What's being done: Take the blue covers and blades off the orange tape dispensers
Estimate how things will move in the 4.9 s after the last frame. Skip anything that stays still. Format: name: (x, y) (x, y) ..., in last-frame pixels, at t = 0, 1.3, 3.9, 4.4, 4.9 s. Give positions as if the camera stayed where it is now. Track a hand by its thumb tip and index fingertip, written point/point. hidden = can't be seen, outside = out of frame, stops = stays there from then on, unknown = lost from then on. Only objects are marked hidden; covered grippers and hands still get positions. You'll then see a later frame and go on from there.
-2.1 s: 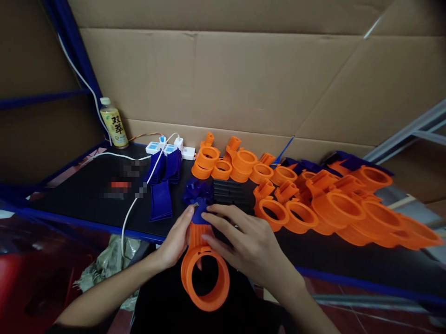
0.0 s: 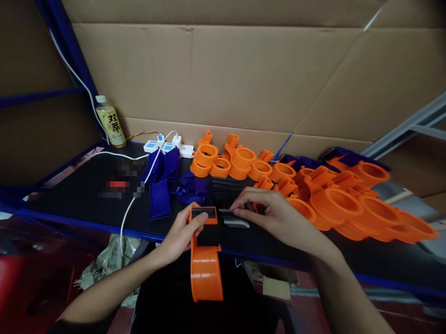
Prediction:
orange tape dispenser: (206, 260) (208, 260) (284, 170) stops
black serrated blade: (204, 213) (223, 196) hidden hidden hidden
left hand: (208, 212)/(202, 217) (209, 210)/(204, 218) (200, 212)/(211, 214) (202, 213)/(212, 218) (203, 213)/(213, 218)
right hand: (234, 210)/(230, 213) (230, 197)/(224, 193) unknown

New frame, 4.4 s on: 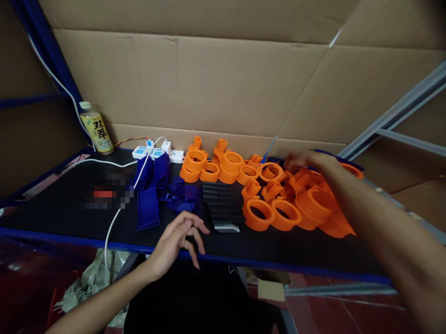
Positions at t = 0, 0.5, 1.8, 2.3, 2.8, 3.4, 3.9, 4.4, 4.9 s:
orange tape dispenser: hidden (293, 165) (201, 259) (194, 259) (179, 283) (178, 283) (187, 260) (188, 274) (195, 268)
large blue cover: hidden (280, 152) (207, 254) (218, 231) (172, 191) (147, 203) stops
small blue side cover: hidden hidden (184, 216) (180, 219) (182, 242) (180, 239) (178, 215) (192, 223) (193, 218)
left hand: (191, 220)/(201, 224) (192, 220)/(202, 225) (190, 220)/(193, 212) (182, 218)/(192, 209) (186, 250)/(203, 235) (182, 245)/(201, 231) (164, 208)/(191, 204) (184, 219)/(185, 227) (182, 212)/(182, 232)

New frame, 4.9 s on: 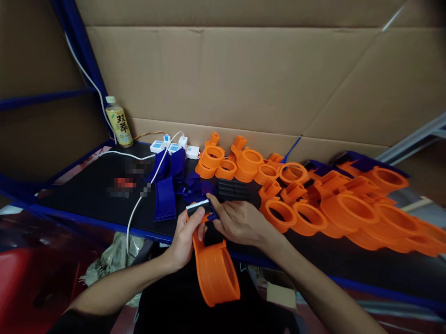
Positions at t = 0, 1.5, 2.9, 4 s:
small blue side cover: (211, 213) (217, 193) hidden hidden
black serrated blade: (198, 206) (193, 205) (210, 216) (229, 194)
left hand: (202, 207)/(200, 226) (197, 203)/(195, 221) (217, 216)/(207, 222) (216, 214)/(208, 223)
right hand: (213, 216)/(208, 195) (223, 196)/(219, 188) (245, 226)/(238, 226) (236, 194)/(230, 190)

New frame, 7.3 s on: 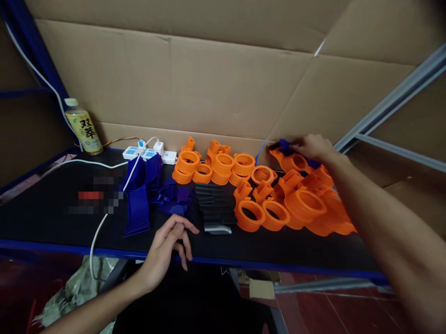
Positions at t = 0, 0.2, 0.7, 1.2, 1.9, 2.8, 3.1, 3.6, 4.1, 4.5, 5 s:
orange tape dispenser: (291, 161) (296, 143) (204, 258) (189, 282) (174, 293) (174, 300) (187, 277) (182, 291) (184, 285) (186, 279) (187, 281)
large blue cover: (307, 156) (310, 128) hidden hidden (205, 192) (136, 206) stops
small blue side cover: (285, 147) (293, 124) (188, 212) (178, 224) (162, 234) (180, 246) (178, 220) (181, 226) (177, 190) (175, 195) hidden
black serrated blade: (275, 146) (281, 121) hidden hidden hidden hidden hidden (170, 221) (174, 226) (177, 224) (182, 227)
left hand: (183, 221)/(192, 226) (184, 223)/(192, 228) (174, 230)/(188, 209) (176, 226)/(182, 216) (154, 238)/(172, 216) (171, 246)/(188, 216) (161, 221)/(181, 208) (176, 218)/(178, 221) (180, 222)/(178, 223) (184, 225)/(182, 219) (189, 228)/(187, 223)
right hand: (290, 140)/(295, 140) (298, 124)/(304, 120) (214, 222)/(201, 204) (208, 241)/(192, 227) (198, 169)/(197, 170) (142, 186)/(141, 177) (158, 190)/(152, 186) (189, 238)/(180, 221) (177, 186)/(177, 183) (178, 194)/(170, 193) (220, 224)/(215, 226)

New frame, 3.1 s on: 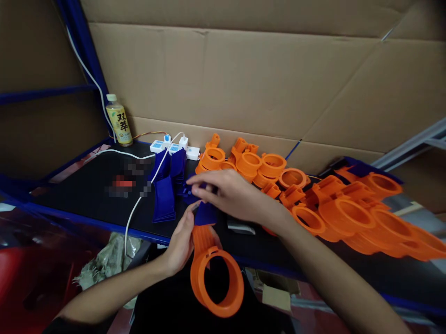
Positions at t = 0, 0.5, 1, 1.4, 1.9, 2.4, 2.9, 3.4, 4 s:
orange tape dispenser: (213, 269) (209, 282) (210, 276) (211, 271) (212, 273) (212, 276) (212, 274) stops
small blue side cover: (206, 214) (209, 221) (204, 185) (202, 191) hidden hidden hidden hidden hidden
black serrated blade: hidden (198, 214) (202, 220) (204, 218) (209, 222) (217, 226) (255, 206) (252, 210) (250, 214)
left hand: (191, 213)/(208, 204) (205, 212)/(204, 216) (209, 216)/(205, 217) (212, 220)/(208, 214) (217, 224)/(212, 219) (224, 230)/(217, 223) (220, 222)/(215, 221) (218, 221)/(216, 220) (218, 220)/(216, 219)
right hand: (190, 184)/(183, 179) (217, 233)/(208, 216) (205, 182)/(204, 179) (206, 190)/(197, 187) (248, 224)/(242, 226) (247, 232)/(236, 220) (269, 212)/(261, 203) (267, 213)/(258, 207) (264, 217)/(254, 212)

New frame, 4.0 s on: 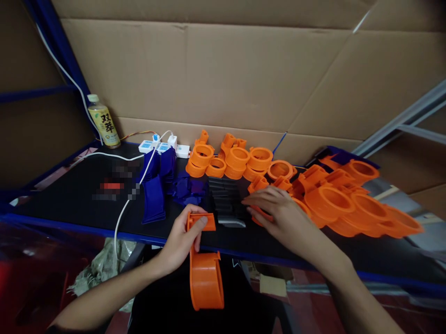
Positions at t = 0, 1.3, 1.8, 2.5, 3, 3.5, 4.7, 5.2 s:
orange tape dispenser: (206, 268) (282, 170) stops
orange tape dispenser: (357, 171) hidden hidden (315, 176) (211, 269) (201, 263) (194, 268) (191, 273)
large blue cover: (351, 157) hidden hidden (324, 152) (230, 245) (213, 236) (225, 206) (154, 191)
left hand: (206, 215)/(206, 215) (200, 216)/(217, 223) (200, 215)/(218, 223) (207, 231)/(212, 204) (212, 231)/(210, 207) (202, 216)/(201, 205) (182, 231)/(195, 211) unknown

